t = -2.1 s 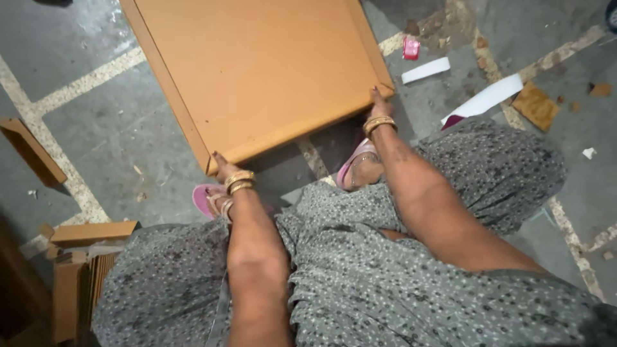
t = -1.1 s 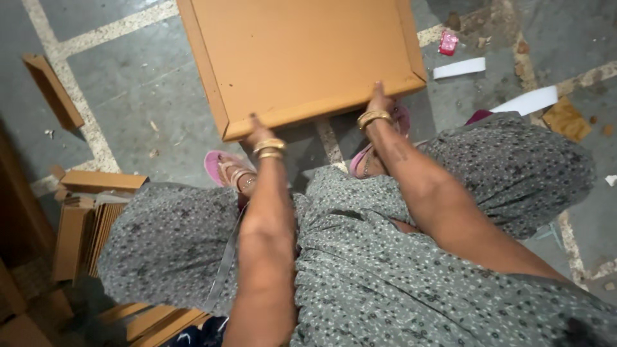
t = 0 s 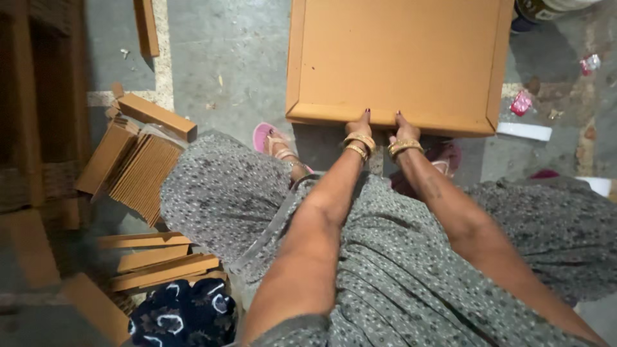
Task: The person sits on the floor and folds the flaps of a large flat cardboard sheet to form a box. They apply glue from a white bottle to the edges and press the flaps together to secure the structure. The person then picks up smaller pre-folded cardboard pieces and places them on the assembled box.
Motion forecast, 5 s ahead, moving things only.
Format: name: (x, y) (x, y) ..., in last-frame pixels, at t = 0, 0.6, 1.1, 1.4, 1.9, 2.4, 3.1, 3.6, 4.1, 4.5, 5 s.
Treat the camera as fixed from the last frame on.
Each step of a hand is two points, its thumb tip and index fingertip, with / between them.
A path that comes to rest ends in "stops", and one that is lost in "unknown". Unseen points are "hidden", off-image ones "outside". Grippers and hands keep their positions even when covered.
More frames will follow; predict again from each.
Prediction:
left hand: (368, 110)/(364, 121) (301, 93)/(304, 107) (285, 100)/(291, 101) (282, 105)/(271, 116) (365, 99)/(361, 77) (386, 107)/(385, 83) (421, 89)/(420, 78) (442, 88)/(455, 77) (371, 47)/(376, 39) (382, 54)/(397, 47) (361, 51)/(378, 49)
right hand: (398, 112)/(397, 118) (484, 109)/(470, 110) (502, 128)/(485, 128) (495, 125)/(505, 129) (392, 108)/(406, 85) (385, 112)/(392, 91) (433, 85)/(424, 72) (450, 69)/(448, 49) (391, 98)/(383, 88) (412, 93)/(405, 83) (398, 111)/(389, 93)

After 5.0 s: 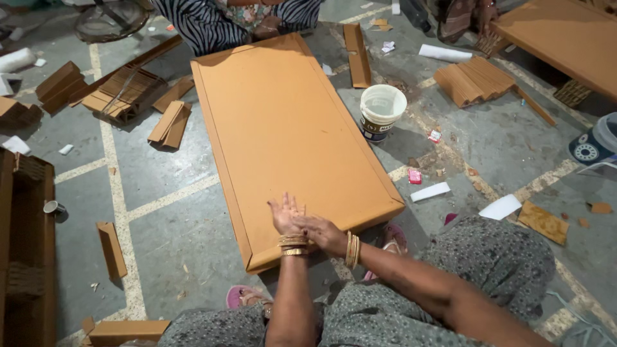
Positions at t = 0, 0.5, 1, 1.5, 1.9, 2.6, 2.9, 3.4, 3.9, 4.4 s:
left hand: (268, 203)/(282, 194) (345, 197)/(342, 176) (298, 198)/(302, 186) (313, 196)/(322, 197) (307, 190)/(311, 202) (354, 205)/(357, 197) (315, 202)/(322, 199) (307, 199)/(322, 191) (303, 204)/(320, 205) (306, 203)/(315, 196)
right hand: (306, 232)/(295, 222) (342, 179)/(340, 164) (312, 201)/(298, 187) (319, 196)/(317, 179) (315, 204)/(321, 201) (343, 181)/(348, 187) (317, 211)/(311, 209) (312, 220)/(315, 220) (317, 221)/(315, 217) (311, 218)/(314, 218)

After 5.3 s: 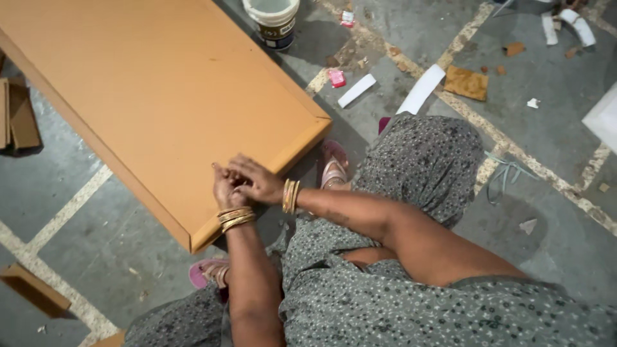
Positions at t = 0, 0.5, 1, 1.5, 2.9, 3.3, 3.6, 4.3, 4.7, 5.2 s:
left hand: (211, 161)/(223, 171) (225, 168)/(230, 149) (217, 162)/(242, 149) (240, 154)/(252, 143) (232, 199)/(239, 191) (174, 247)/(172, 268) (186, 243)/(193, 245) (224, 206)/(229, 206) (226, 204)/(231, 204) (186, 225)/(197, 225)
right hand: (242, 187)/(229, 163) (225, 183)/(222, 160) (218, 192)/(219, 166) (231, 166)/(229, 151) (260, 160)/(271, 142) (292, 128)/(306, 130) (294, 122)/(304, 125) (271, 153)/(271, 153) (269, 154)/(268, 151) (291, 120)/(297, 117)

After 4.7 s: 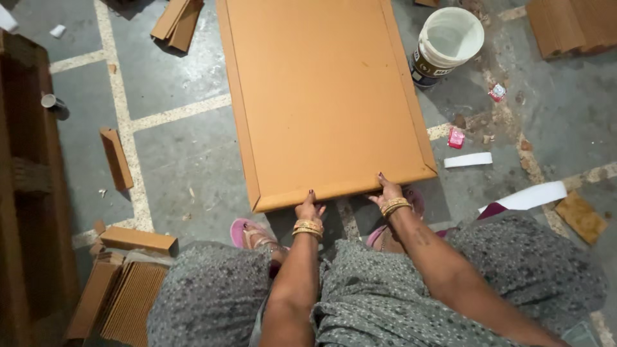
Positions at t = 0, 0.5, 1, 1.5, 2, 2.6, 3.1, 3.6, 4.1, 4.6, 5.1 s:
left hand: (312, 189)/(314, 190) (270, 184)/(275, 189) (273, 190)/(277, 199) (352, 179)/(354, 180) (341, 175)/(345, 180) (251, 196)/(271, 201) (251, 206)/(262, 214) (252, 203)/(264, 211) (250, 210)/(261, 214) (248, 213)/(258, 219) (254, 204)/(263, 207)
right hand: (378, 172)/(376, 168) (419, 157)/(421, 157) (413, 158)/(420, 164) (361, 172)/(363, 175) (358, 169)/(359, 170) (443, 160)/(432, 163) (451, 159)/(453, 171) (452, 162)/(445, 175) (457, 167)/(447, 180) stops

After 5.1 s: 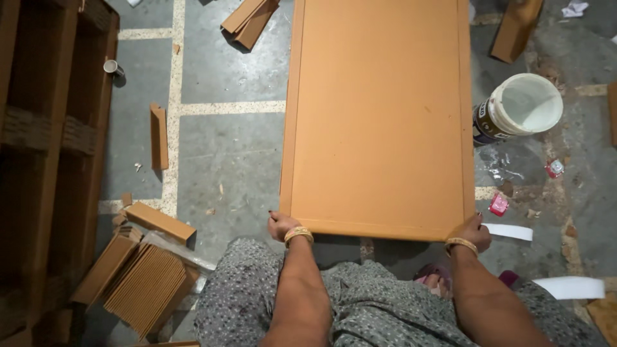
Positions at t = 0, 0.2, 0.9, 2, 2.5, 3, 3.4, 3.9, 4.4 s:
small brown cardboard scrap: hidden hidden hidden (470, 188) (470, 207) (470, 189) (428, 189) (430, 191) (386, 197)
left hand: (270, 212)/(278, 217) (268, 217)/(273, 219) (268, 198)/(276, 210) (362, 212)/(359, 180) (365, 229)/(366, 194) (364, 212)/(359, 188) (414, 197)/(420, 196) (422, 198)/(427, 187) (389, 196)/(393, 192)
right hand: (481, 210)/(473, 223) (484, 210)/(473, 222) (484, 198)/(475, 205) (490, 208)/(485, 211) (482, 200)/(479, 207) (482, 189)/(476, 184) (452, 193)/(446, 191) (460, 199)/(457, 192) (577, 228)/(571, 224)

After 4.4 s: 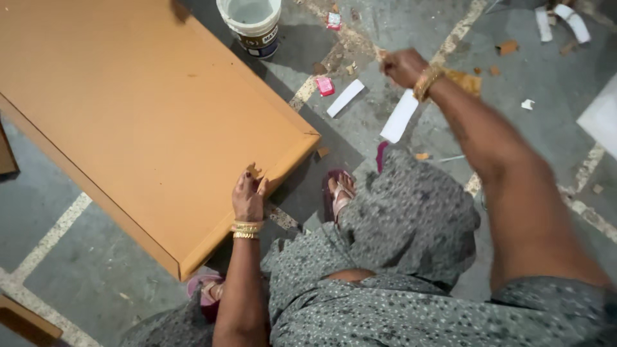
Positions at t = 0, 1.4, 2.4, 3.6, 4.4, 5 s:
short white foam strip: (345, 98) outside outside outside outside outside
small brown cardboard scrap: (255, 172) (268, 173) (264, 177) (235, 163) (254, 182) (271, 183)
left hand: (249, 173)/(253, 165) (263, 174)/(254, 168) (262, 177)/(253, 170) (230, 180)/(213, 157) (248, 199)/(236, 173) (229, 194)/(243, 174)
right hand: (388, 71)/(383, 72) (271, 0)/outside (288, 1)/outside (264, 117)/(245, 90) (288, 215)/(267, 207) (265, 181)/(267, 165)

